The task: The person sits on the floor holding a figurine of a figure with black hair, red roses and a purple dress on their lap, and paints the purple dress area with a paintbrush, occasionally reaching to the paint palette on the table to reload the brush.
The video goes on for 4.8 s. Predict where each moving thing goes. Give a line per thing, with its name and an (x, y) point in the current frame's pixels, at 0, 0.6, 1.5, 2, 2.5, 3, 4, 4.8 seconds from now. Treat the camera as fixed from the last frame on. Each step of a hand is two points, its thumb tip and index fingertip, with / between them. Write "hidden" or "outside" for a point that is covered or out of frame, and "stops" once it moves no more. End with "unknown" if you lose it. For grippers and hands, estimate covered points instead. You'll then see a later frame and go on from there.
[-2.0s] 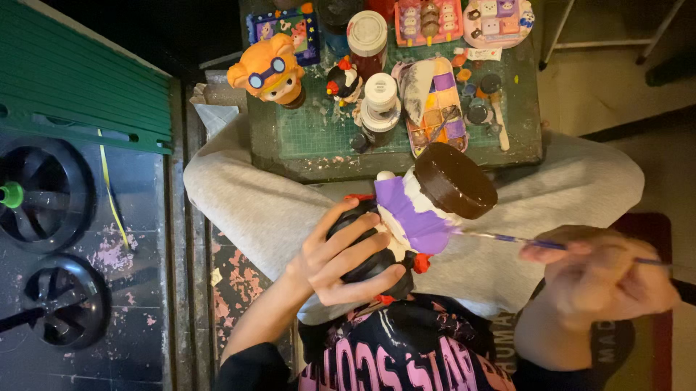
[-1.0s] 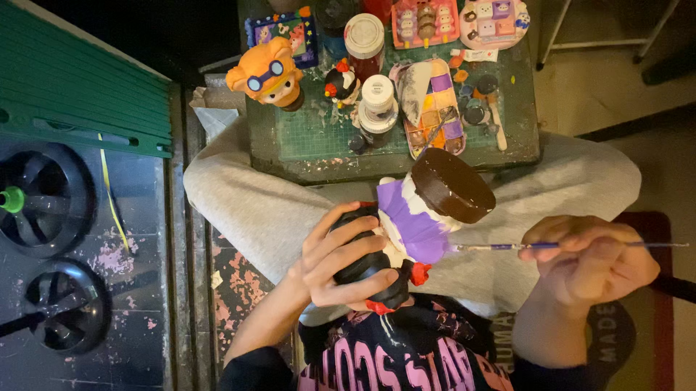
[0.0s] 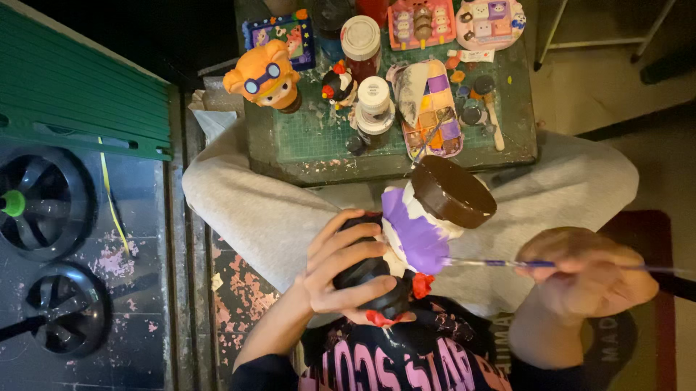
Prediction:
black-haired figurine in purple dress: (406, 241) (406, 238) (409, 233) (408, 231) (402, 211) (399, 214) (389, 214) (387, 210)
blue-handled paintbrush: (565, 265) (587, 256) (542, 278) (555, 278) (547, 243) (527, 248) (495, 135) (488, 133)
left hand: (395, 309)/(390, 279) (383, 312)/(371, 243) (395, 306)/(408, 267) (401, 303)/(407, 261) (394, 276)/(411, 251) (388, 279)/(401, 251) (383, 262)/(393, 240) (388, 265)/(392, 233)
right hand: (604, 270)/(570, 253) (676, 275)/(618, 258) (610, 320)/(566, 281) (603, 314)/(560, 271) (567, 253)/(543, 231) (548, 253)/(533, 239) (487, 134)/(487, 138) (474, 135)/(481, 134)

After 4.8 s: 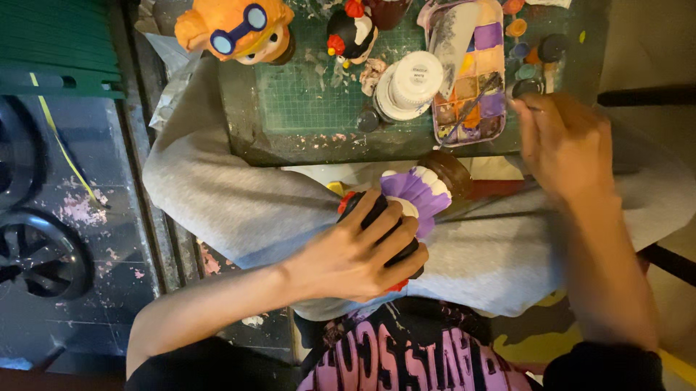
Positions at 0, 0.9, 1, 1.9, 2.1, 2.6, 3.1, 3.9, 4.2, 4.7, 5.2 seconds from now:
black-haired figurine in purple dress: (408, 211) (402, 212) (402, 214) (415, 257) (417, 258) (419, 258) (417, 259) (419, 262) stops
blue-handled paintbrush: (538, 109) (568, 87) (570, 102) (598, 278) (591, 312) (587, 305) (585, 321) (615, 311) (592, 224) (609, 267) (594, 300)
left hand: (405, 277)/(414, 243) (398, 275)/(408, 246) (396, 277)/(408, 252) (386, 326)/(410, 301) (387, 329)/(410, 304) (390, 331)/(414, 305) (385, 332)/(414, 308) (391, 333)/(418, 310) (394, 336)/(415, 309) (392, 336)/(419, 313) (388, 338)/(420, 316)
right hand: (519, 108)/(529, 109) (582, 81)/(573, 92) (651, 99)/(624, 115) (628, 295)/(596, 266) (620, 325)/(578, 281) (607, 322)/(581, 288) (601, 332)/(581, 315) (600, 311)/(585, 283) (612, 221)/(588, 228) (608, 251)/(596, 252) (600, 300)/(597, 292)

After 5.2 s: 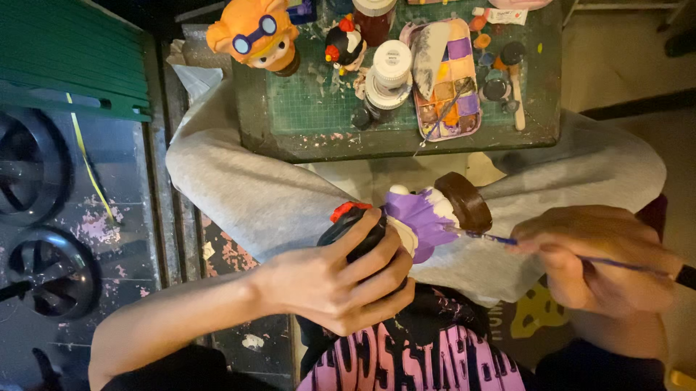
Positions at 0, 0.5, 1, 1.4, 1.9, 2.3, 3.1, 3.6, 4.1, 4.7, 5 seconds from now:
black-haired figurine in purple dress: (405, 230) (406, 232) (406, 233) (404, 231) (403, 235) (401, 234) (401, 232) (398, 230) (398, 226) (395, 222) (393, 221)
blue-handled paintbrush: (555, 251) (570, 261) (574, 247) (551, 244) (550, 228) (554, 239) (529, 289) (531, 290) (520, 292) (526, 302) (532, 301)
right hand: (559, 249)/(558, 244) (555, 256)/(550, 245) (568, 240)/(560, 227) (560, 244)/(558, 240) (533, 208)/(537, 210) (538, 232)/(537, 227) (498, 292)/(509, 264) (505, 304)/(515, 272) (494, 302)/(509, 268) (499, 313)/(516, 277) (510, 326)/(521, 282)

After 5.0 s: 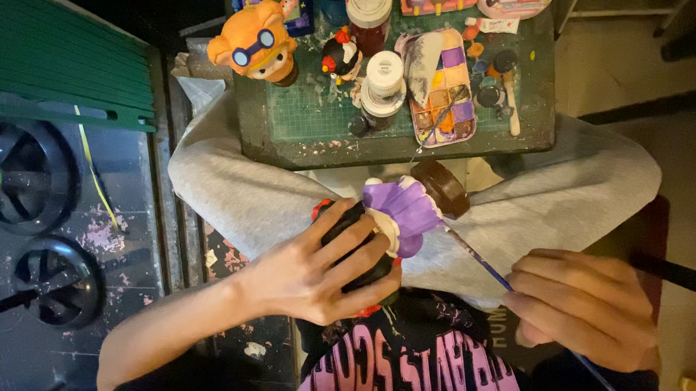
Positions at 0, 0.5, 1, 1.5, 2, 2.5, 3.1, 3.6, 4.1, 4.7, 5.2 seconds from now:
black-haired figurine in purple dress: (387, 225) (385, 225) (385, 224) (381, 217) (377, 217) (374, 217) (378, 221) (385, 237) stops
blue-handled paintbrush: (525, 304) (546, 244) (611, 241) (512, 111) (507, 102) (504, 100) (518, 164) (535, 241) (542, 239) (541, 244) (549, 250)
left hand: (367, 294)/(395, 269) (369, 296)/(393, 271) (374, 300)/(390, 264) (383, 269)/(371, 223) (371, 272)/(358, 221) (359, 270)/(348, 216) (335, 272)/(349, 214) (358, 304)/(361, 237) stops
right hand: (504, 329)/(514, 284) (557, 246)/(544, 234) (616, 234)/(569, 225) (496, 107)/(501, 115) (490, 96)/(491, 103) (492, 95)/(495, 101) (653, 201)/(628, 196) (586, 262)/(557, 238) (591, 260)/(553, 232) (576, 269)/(545, 246) (572, 276)/(540, 252)

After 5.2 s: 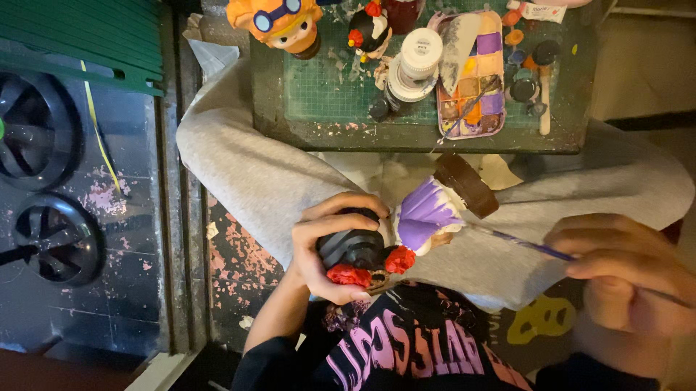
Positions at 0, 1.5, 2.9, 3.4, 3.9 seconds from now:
black-haired figurine in purple dress: (400, 227) (399, 245) (399, 242) (401, 238) (402, 235)
blue-handled paintbrush: (576, 260) (572, 304) (558, 319) (578, 282) (574, 278)
left hand: (364, 293)/(375, 223) (365, 317)/(372, 256) (370, 313)/(375, 255) (385, 309)/(384, 256) (388, 305)/(389, 256)
right hand: (600, 290)/(565, 261) (571, 324)/(563, 299) (566, 357)/(553, 316) (572, 306)/(566, 279) (560, 282)/(562, 264)

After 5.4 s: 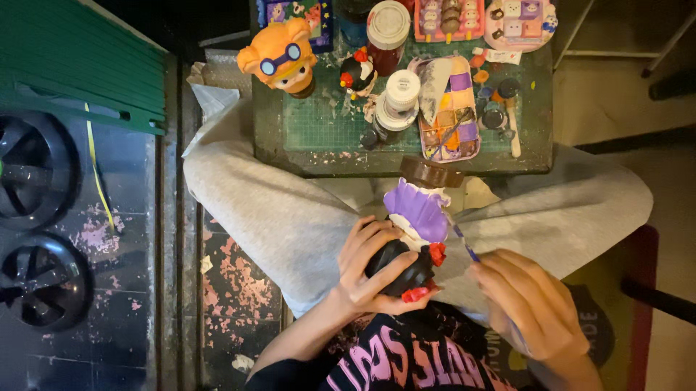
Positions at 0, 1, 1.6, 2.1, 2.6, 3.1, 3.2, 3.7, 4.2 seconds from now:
blue-handled paintbrush: (484, 269) (483, 281) (490, 274) (506, 279) (486, 273) (483, 275) (485, 276) (484, 273) (507, 277)
left hand: (435, 287)/(413, 252) (426, 289)/(403, 251) (425, 288)/(404, 251) (426, 288)/(405, 253) (428, 291)/(407, 254) (427, 289)/(406, 252) (425, 285)/(404, 250) (425, 286)/(404, 249) (422, 286)/(397, 248)
right hand: (494, 277)/(484, 260) (487, 277)/(483, 266) (489, 270)/(492, 262) (511, 272)/(507, 261) (485, 269)/(485, 260) (489, 272)/(483, 266) (491, 274)/(489, 266) (489, 272)/(484, 263) (509, 267)/(498, 257)

